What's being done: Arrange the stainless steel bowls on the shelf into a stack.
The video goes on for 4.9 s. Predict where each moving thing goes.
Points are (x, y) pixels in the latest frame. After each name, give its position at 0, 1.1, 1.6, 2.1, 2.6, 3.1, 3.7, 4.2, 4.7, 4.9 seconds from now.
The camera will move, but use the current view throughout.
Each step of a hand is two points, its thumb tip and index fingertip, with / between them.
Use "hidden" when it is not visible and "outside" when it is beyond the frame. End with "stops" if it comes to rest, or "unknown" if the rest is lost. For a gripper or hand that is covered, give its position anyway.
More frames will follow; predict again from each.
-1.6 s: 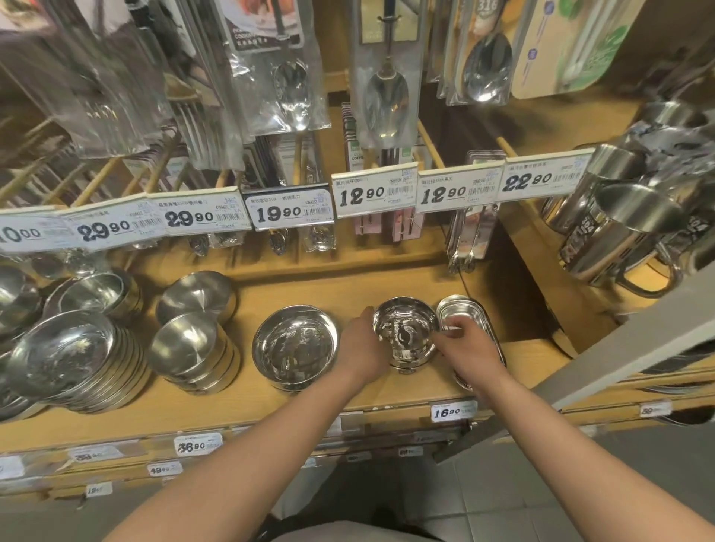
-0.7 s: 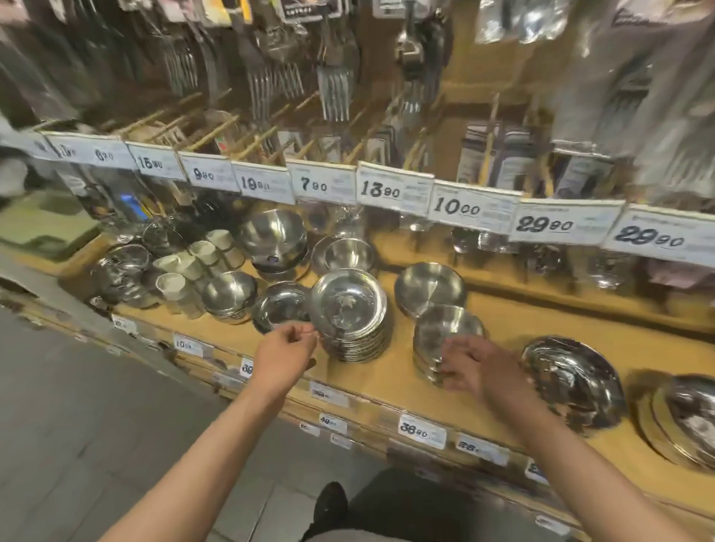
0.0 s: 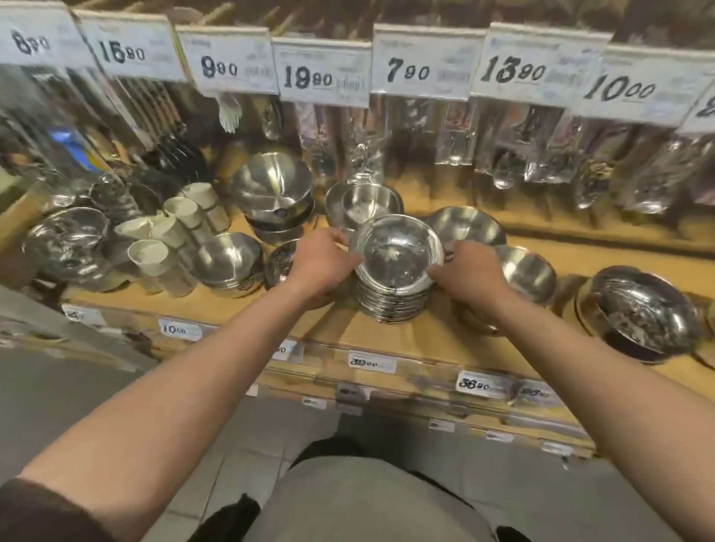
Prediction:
large brushed steel bowl: (466, 229) (466, 229) (466, 229) (466, 229) (466, 229) (466, 229) (466, 229) (466, 229) (462, 237) (481, 223)
left hand: (362, 254)/(356, 254) (357, 255)/(352, 256) (358, 256)/(353, 265) (359, 247)/(356, 252) (357, 260)/(359, 261) (360, 255)/(358, 254) (359, 240)/(346, 236) (345, 218)/(348, 216) (337, 211)/(342, 211) (342, 206)/(343, 205)
right hand: (429, 264)/(438, 266) (430, 260)/(438, 269) (429, 253)/(433, 263) (434, 264)/(433, 266) (432, 262)/(432, 266) (428, 263)/(428, 266) (453, 238)/(453, 258) (507, 216)/(505, 213) (489, 244)/(492, 247) (516, 238)/(513, 240)

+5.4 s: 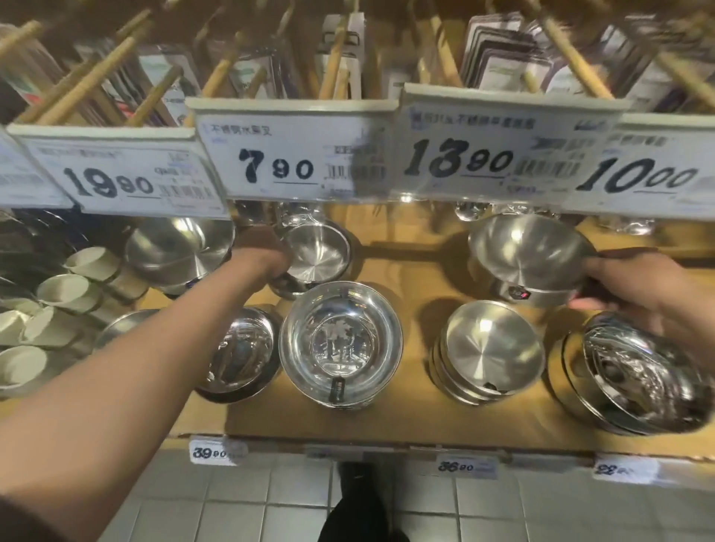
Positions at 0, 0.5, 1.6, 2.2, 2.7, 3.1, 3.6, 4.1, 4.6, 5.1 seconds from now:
large brushed steel bowl: (531, 259) (583, 275) outside outside outside (461, 408) (304, 386) (351, 452) (343, 472) (234, 431)
small brushed steel bowl: (315, 251) (280, 258) (508, 328) (500, 335) stops
small shiny steel bowl: (238, 350) (238, 350) (238, 350) (238, 350) (238, 350) (238, 350) (238, 350) (238, 345) (218, 364) (32, 342)
shiny wide-rimmed steel bowl: (239, 363) (239, 363) (239, 363) (239, 363) (239, 363) (239, 363) (239, 363) (237, 358) (216, 380) (30, 365)
left hand: (288, 250)/(278, 256) (237, 258)/(237, 261) (473, 339)/(472, 329) (450, 353)/(463, 342) (474, 366)/(479, 359) (189, 495)/(197, 512) (174, 412)/(157, 432) (218, 392)/(224, 384) (182, 406)/(183, 402) outside
right hand: (574, 274)/(577, 283) (638, 283)/(641, 293) outside outside outside (551, 437)/(539, 439) (355, 427)/(339, 416) (401, 503)/(389, 462) (396, 531)/(378, 494) (260, 471)/(252, 455)

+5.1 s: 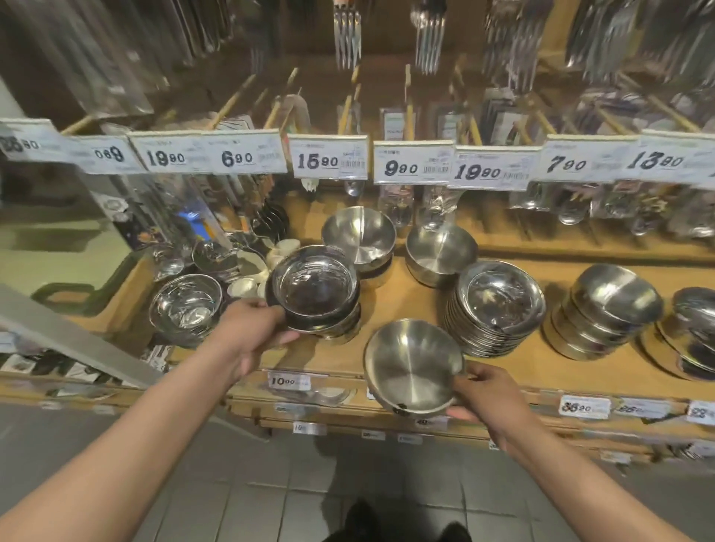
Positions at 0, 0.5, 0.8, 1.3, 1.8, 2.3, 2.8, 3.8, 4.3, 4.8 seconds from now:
large brushed steel bowl: (413, 365) (396, 335) (393, 326) (391, 336) stops
small shiny steel bowl: (315, 283) (288, 280) (288, 275) (387, 286) (492, 305) (648, 302) (696, 283) (670, 287) outside outside
shiny wide-rimmed steel bowl: (314, 297) (288, 294) (287, 288) (384, 301) (458, 325) (479, 286) (507, 279) (504, 289) stops
left hand: (291, 319)/(292, 313) (261, 317)/(257, 307) (264, 312)/(259, 303) (351, 316)/(346, 302) (423, 325)/(428, 318) (439, 296)/(434, 291) (452, 261)/(465, 266) (473, 269)/(485, 263) (548, 252)/(559, 254) (689, 287)/(666, 277)
right hand: (450, 384)/(442, 374) (419, 347)/(415, 343) (412, 341)/(424, 333) (439, 264)/(440, 270) (536, 320)/(526, 312) (688, 332)/(681, 316) outside (705, 310)/(697, 294) outside outside

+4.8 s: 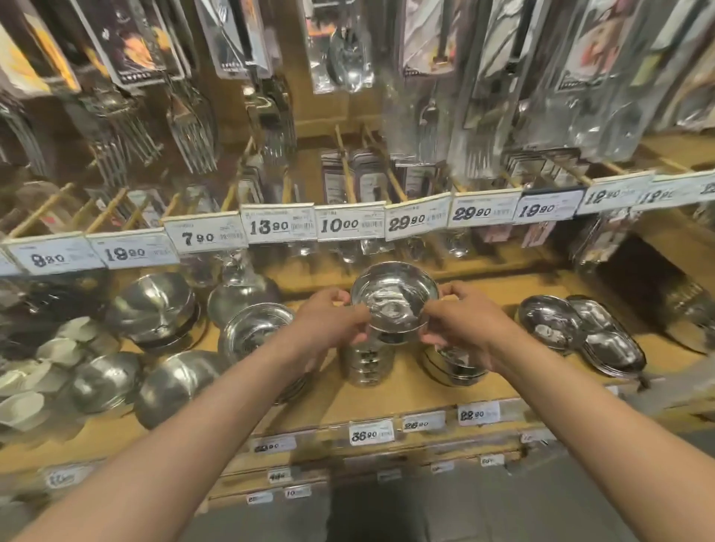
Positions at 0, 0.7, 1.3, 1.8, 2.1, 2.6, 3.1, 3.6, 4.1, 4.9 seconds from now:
small shiny steel bowl: (394, 301) (534, 302) (566, 308) (553, 314) stops
left hand: (368, 319)/(360, 311) (504, 309)/(490, 298) (544, 314)/(541, 311) (526, 315)/(514, 310) (524, 313)/(518, 310) (542, 279)/(521, 271) (440, 309)/(443, 311) (329, 377)/(334, 376) (332, 368)/(336, 376) (405, 382)/(415, 390)
right hand: (421, 312)/(426, 304) (564, 315)/(558, 304) (593, 312)/(589, 307) (583, 317)/(579, 308) (581, 318)/(590, 308) (641, 271)/(629, 265) (666, 287)/(660, 300) (512, 348)/(503, 359) (421, 339)/(416, 347) (491, 353)/(503, 346)

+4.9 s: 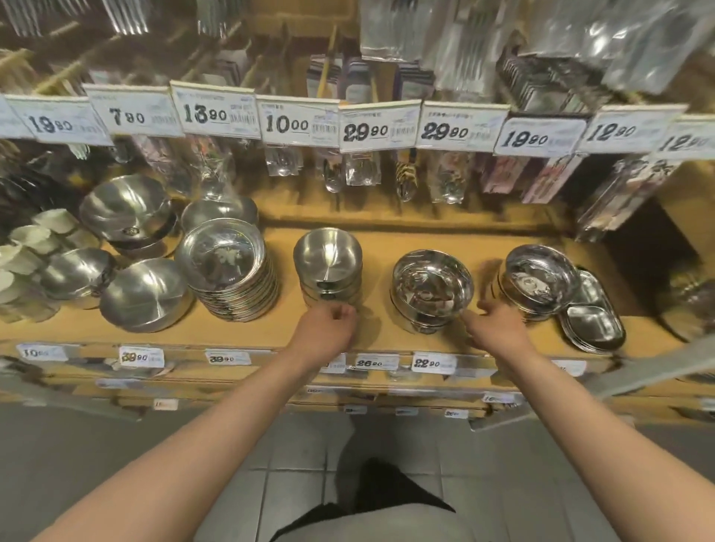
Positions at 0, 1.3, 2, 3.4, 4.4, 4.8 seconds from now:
left hand: (354, 317)/(361, 325) (271, 301)/(280, 304) (189, 262)/(181, 259) (187, 255)/(177, 262) (147, 239)/(143, 252) (102, 238)/(99, 250)
right hand: (455, 305)/(473, 302) (348, 270)/(351, 256) (249, 263)/(268, 263) (254, 260)/(268, 271) (249, 222)/(263, 222) (242, 219)/(243, 225)

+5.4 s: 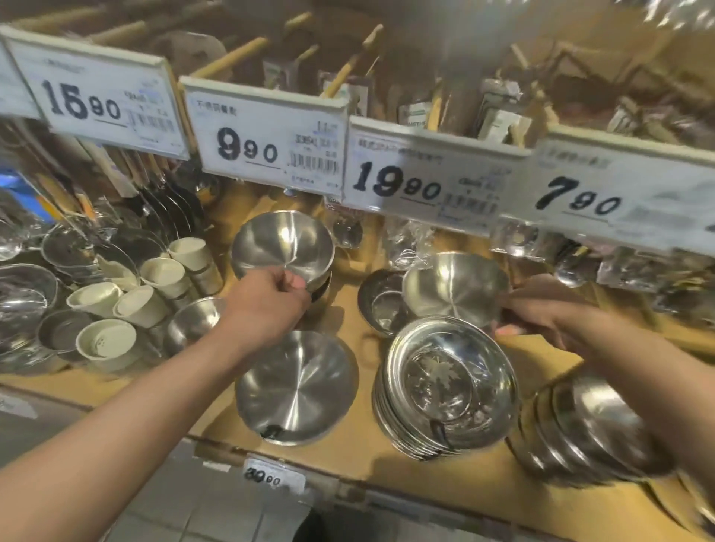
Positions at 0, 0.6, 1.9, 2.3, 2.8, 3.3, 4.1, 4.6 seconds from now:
large brushed steel bowl: (456, 291) (556, 298) (597, 356) (521, 421) (280, 369) (293, 370) (298, 379) (299, 379)
left hand: (302, 291)/(307, 297) (351, 301)/(354, 304) (361, 365)/(371, 366) (353, 388)/(356, 403) (211, 379)/(213, 378) (240, 352)/(246, 360) (249, 378)/(262, 362) (250, 371)/(256, 361)
right hand: (496, 308)/(496, 318) (591, 309)/(593, 320) (659, 357)/(655, 371) (609, 432)/(596, 444) (328, 398)/(341, 372) (316, 406)/(328, 390) (325, 423)/(340, 400) (326, 415)/(338, 406)

